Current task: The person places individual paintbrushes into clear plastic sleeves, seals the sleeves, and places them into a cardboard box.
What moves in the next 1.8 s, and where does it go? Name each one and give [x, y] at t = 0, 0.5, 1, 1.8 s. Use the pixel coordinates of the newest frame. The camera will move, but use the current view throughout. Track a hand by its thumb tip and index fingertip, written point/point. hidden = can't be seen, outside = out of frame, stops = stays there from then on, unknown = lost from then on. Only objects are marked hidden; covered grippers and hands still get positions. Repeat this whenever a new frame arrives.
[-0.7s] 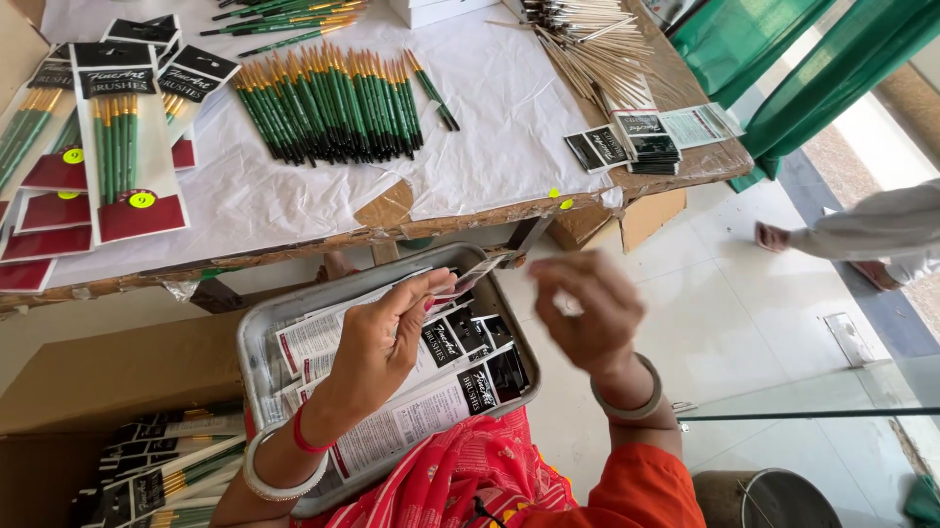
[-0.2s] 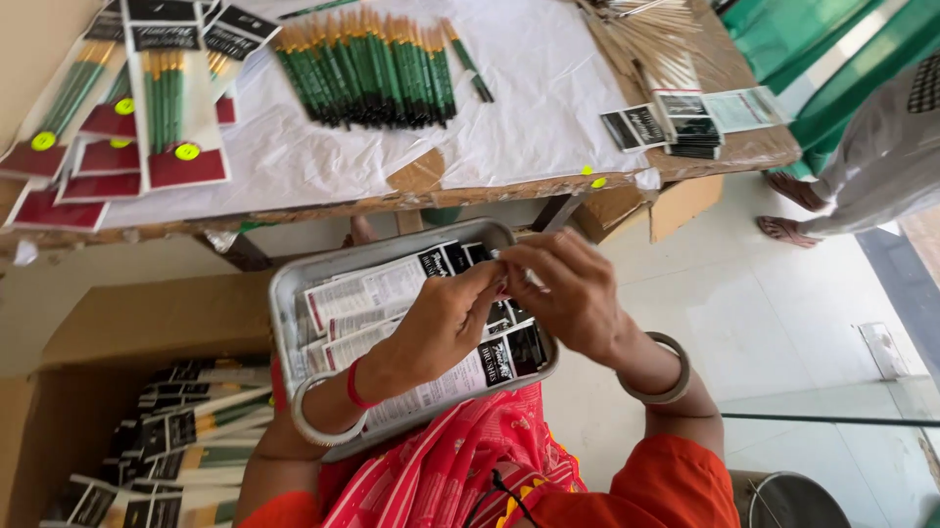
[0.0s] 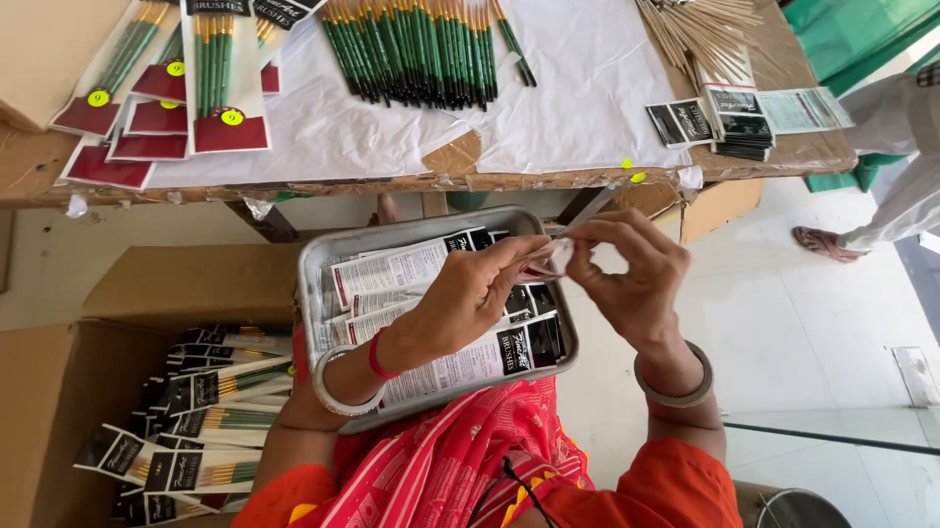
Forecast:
clear plastic brush sleeve with printed label: [543, 263] [541, 289] [484, 339] [481, 331]
left hand: [522, 266]/[542, 236] [497, 288]/[525, 261] [473, 280]/[478, 274] [449, 285]/[468, 282]
right hand: [583, 237]/[583, 226] [540, 318]/[552, 242] [510, 308]/[505, 289] [535, 277]/[530, 283]

